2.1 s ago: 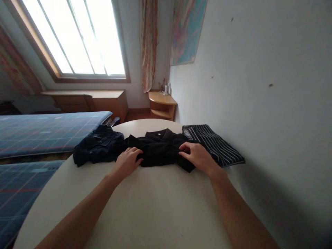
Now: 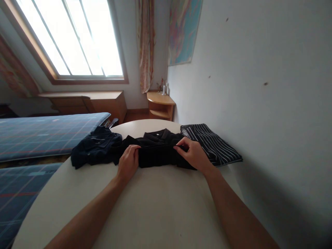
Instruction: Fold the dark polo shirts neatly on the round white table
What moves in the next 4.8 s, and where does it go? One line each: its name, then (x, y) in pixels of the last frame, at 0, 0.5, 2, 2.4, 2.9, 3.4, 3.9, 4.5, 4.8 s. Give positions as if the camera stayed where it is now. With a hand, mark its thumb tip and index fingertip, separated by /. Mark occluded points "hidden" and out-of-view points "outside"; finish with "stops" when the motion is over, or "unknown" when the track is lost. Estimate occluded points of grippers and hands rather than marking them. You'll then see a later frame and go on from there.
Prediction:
black polo shirt: (156, 151) (156, 151) (155, 152) (154, 153) (155, 185) (155, 188) (153, 194) (151, 193) (149, 188)
left hand: (137, 150)/(140, 148) (130, 146)/(135, 142) (152, 161)/(153, 158) (158, 170)/(159, 169) outside (153, 167)/(153, 153) (149, 197)/(147, 175) (137, 146)/(136, 141) (135, 147)/(134, 147)
right hand: (174, 147)/(177, 148) (178, 152)/(175, 147) (176, 153)/(172, 153) (177, 158)/(169, 156) (167, 160)/(163, 156) (159, 160)/(159, 148) (154, 185)/(153, 164) (158, 153)/(159, 145) (161, 148)/(164, 144)

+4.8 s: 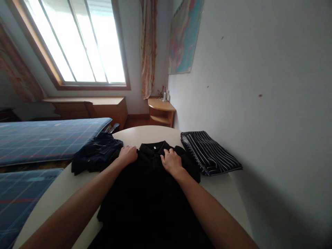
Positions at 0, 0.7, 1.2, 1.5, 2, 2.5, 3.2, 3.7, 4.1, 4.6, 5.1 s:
black polo shirt: (149, 196) (145, 191) (148, 192) (148, 191) (148, 189) (150, 189) (152, 187) (151, 188) (148, 190) stops
left hand: (136, 153)/(135, 153) (137, 143)/(136, 139) (151, 153)/(144, 146) (150, 153)/(144, 146) (148, 155)/(143, 147) (153, 155)/(152, 148) (164, 154)/(162, 145) (147, 147)/(148, 140) (121, 143)/(114, 140) (119, 141)/(112, 139) (115, 141)/(109, 140)
right hand: (162, 155)/(164, 151) (148, 160)/(152, 151) (161, 152)/(161, 148) (159, 155)/(162, 149) (163, 150)/(162, 145) (172, 149)/(173, 144) (181, 143)/(181, 134) (159, 154)/(161, 148) (160, 155)/(162, 148) (159, 158)/(163, 148) (160, 156)/(160, 150)

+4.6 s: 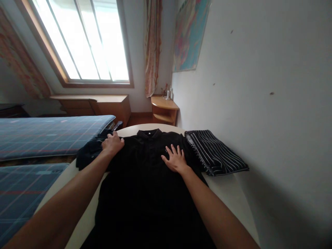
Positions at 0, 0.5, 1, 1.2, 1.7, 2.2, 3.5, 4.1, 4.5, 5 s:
black polo shirt: (150, 189) (150, 188) (151, 188) (151, 188) (152, 185) (154, 181) (152, 190) (152, 191) (152, 189) (152, 188)
left hand: (122, 138)/(116, 136) (119, 138)/(113, 137) (110, 133)/(109, 132) (110, 130)/(111, 129) (145, 145)/(141, 137) (148, 140)/(140, 135) (146, 151)/(141, 146) (150, 166)/(152, 154) (151, 167)/(150, 154) (156, 160)/(155, 150)

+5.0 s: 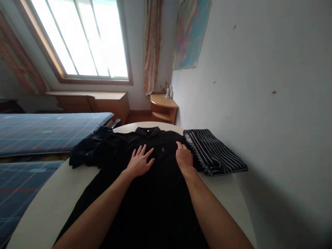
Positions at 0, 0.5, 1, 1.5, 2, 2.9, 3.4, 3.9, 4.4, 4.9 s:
black polo shirt: (149, 187) (150, 185) (149, 184) (149, 184) (148, 184) (147, 179) (147, 184) (147, 186) stops
left hand: (154, 159)/(153, 149) (152, 156)/(150, 146) (152, 158)/(153, 147) (154, 160)/(156, 149) (155, 162)/(160, 151) (154, 158)/(156, 148) (155, 160)/(159, 149) stops
right hand: (180, 148)/(177, 143) (177, 145)/(175, 143) (168, 152)/(165, 149) (168, 153)/(166, 151) (165, 150)/(164, 150) (163, 137)/(169, 133) (161, 151)/(167, 144) (173, 157)/(172, 149) (172, 161)/(172, 152) (179, 155)/(178, 151)

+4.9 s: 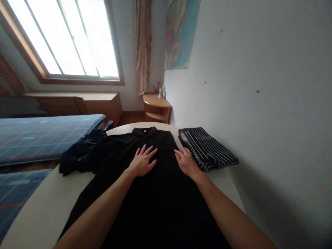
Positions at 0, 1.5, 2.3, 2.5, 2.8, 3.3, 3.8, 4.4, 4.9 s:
black polo shirt: (145, 187) (141, 187) (141, 183) (140, 182) (139, 181) (140, 180) (139, 180) (139, 180) (143, 183)
left hand: (156, 161)/(157, 149) (151, 156)/(158, 149) (154, 158)/(156, 158) (154, 159)/(157, 157) (153, 156)/(156, 155) (152, 158)/(155, 157) (150, 157)/(153, 155) (149, 155)/(151, 147) (151, 151)/(152, 143)
right hand: (176, 153)/(174, 150) (157, 165)/(156, 154) (164, 135)/(166, 132) (164, 133)/(164, 131) (159, 130)/(158, 127) (154, 136)/(158, 132) (156, 131)/(157, 132) (153, 141)/(154, 137) (158, 165)/(160, 154)

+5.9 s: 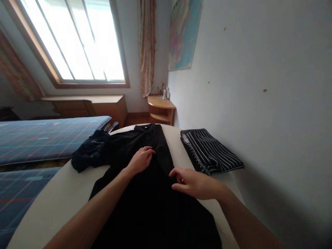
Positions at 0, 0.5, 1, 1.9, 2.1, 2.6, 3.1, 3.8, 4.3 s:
black polo shirt: (144, 185) (142, 185) (143, 186) (145, 188) (147, 188) (146, 186) (149, 188) (152, 184) (152, 178)
left hand: (151, 154)/(156, 154) (151, 157)/(156, 154) (151, 159)/(153, 153) outside outside (166, 221)/(180, 192) (177, 229)/(186, 196) (164, 202)/(174, 181) (163, 198)/(174, 177)
right hand: (173, 187)/(169, 179) outside/(154, 226) (167, 185)/(162, 183) (170, 171)/(164, 166) (166, 173)/(163, 160) (159, 148)/(160, 142) (162, 148)/(165, 142) (163, 143)/(169, 138) (164, 139)/(168, 132)

